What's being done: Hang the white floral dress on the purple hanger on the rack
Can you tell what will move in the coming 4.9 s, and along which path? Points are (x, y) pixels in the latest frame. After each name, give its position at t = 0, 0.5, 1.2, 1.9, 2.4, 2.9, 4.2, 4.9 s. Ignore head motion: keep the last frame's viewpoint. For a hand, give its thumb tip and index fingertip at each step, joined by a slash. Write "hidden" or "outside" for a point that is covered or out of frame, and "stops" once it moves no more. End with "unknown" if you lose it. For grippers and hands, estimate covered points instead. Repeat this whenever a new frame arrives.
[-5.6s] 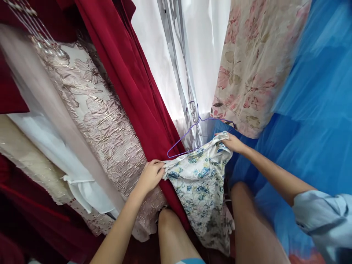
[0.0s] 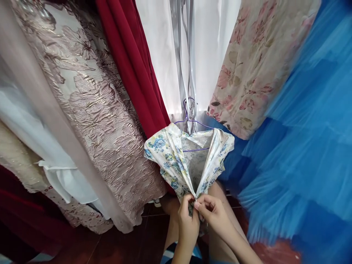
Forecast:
white dress with blue flowers: (188, 170) (186, 167) (189, 164) (193, 166) (193, 165) (192, 165) (197, 170) (199, 190)
left hand: (195, 202)/(196, 198) (197, 203)/(199, 203) (201, 204)/(204, 205) (193, 182)/(194, 175) (193, 140)/(194, 139) (192, 140)/(194, 139) (159, 152)/(159, 153) (199, 170)/(201, 163)
right hand: (195, 203)/(198, 212) (193, 160)/(196, 170) (195, 142)/(193, 134) (196, 139)/(194, 136) (197, 141)/(198, 138) (195, 139)/(195, 142) (204, 192)/(206, 193) (198, 168)/(197, 171)

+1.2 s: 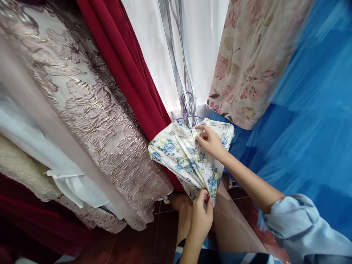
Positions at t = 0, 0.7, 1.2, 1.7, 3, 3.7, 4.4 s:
white dress with blue flowers: (194, 160) (197, 161) (197, 160) (196, 161) (202, 164) (206, 184) (203, 176)
left hand: (209, 197)/(212, 198) (199, 177)/(199, 170) (194, 135)/(196, 134) (194, 135)/(196, 134) (162, 151)/(162, 152) (203, 165)/(205, 158) (152, 169)/(157, 167)
right hand: (197, 137)/(194, 129) (198, 133)/(195, 131) (199, 135)/(200, 133) (197, 134)/(197, 137) (211, 185)/(213, 186) (203, 162)/(202, 166) (225, 136)/(225, 142)

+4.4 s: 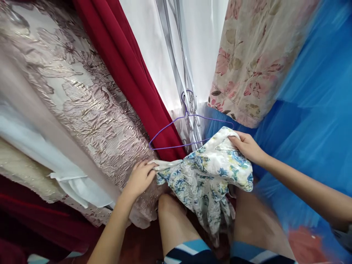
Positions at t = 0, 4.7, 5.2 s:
white dress with blue flowers: (206, 178) (196, 167) (203, 159)
left hand: (154, 171)/(159, 168) (175, 196)/(185, 180) (214, 199)/(191, 191)
right hand: (229, 137)/(229, 142) (218, 183)/(221, 193) (226, 198)/(230, 210)

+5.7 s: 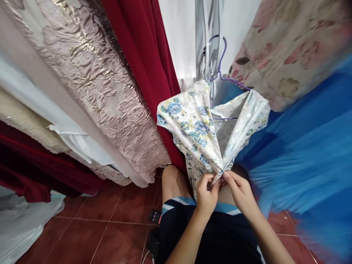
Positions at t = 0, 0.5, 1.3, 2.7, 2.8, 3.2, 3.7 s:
white dress with blue flowers: (210, 136) (210, 137) (208, 137) (223, 134) (222, 134) (220, 148) (220, 153)
left hand: (216, 181)/(217, 180) (216, 188)/(214, 196) (209, 178)/(209, 174) (191, 122)/(191, 125) (205, 126)/(205, 128) (224, 136)/(227, 141) (190, 155)/(186, 163)
right hand: (224, 175)/(223, 184) (228, 137)/(227, 142) (233, 85)/(231, 96) (218, 153)/(220, 156) (220, 157)/(219, 155) (216, 159)/(208, 156) (242, 129)/(239, 124)

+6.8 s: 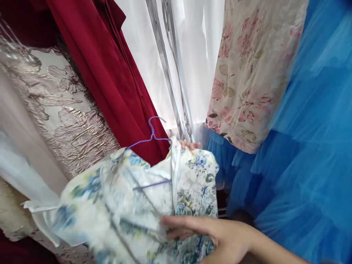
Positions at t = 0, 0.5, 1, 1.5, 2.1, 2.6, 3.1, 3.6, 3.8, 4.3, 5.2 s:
white dress with blue flowers: (154, 209) (175, 208) (180, 204) (189, 191) (190, 186) (183, 186) (190, 188) (187, 177) (196, 185) (208, 201) (194, 197)
right hand: outside/(169, 220) (198, 226)/(203, 220) (192, 220)/(197, 229) (202, 223)/(208, 235) (196, 201)/(202, 217) (187, 154)/(187, 162) (190, 163)/(195, 171) (197, 207)/(207, 217) (201, 214)/(202, 219) (197, 207)/(191, 199) (209, 165)/(217, 170)

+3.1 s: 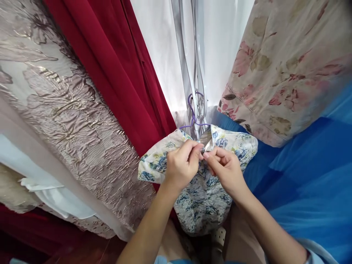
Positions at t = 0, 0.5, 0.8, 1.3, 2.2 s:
white dress with blue flowers: (201, 183) (195, 166) (202, 175) (218, 195) (201, 190)
left hand: (201, 146)/(202, 151) (127, 146)/(130, 151) (161, 160)/(164, 159) (205, 180)/(208, 181) (138, 185)/(149, 183)
right hand: (203, 153)/(207, 163) (203, 199)/(214, 211) (207, 206)/(208, 211) (203, 199)/(197, 189) (222, 155)/(229, 161)

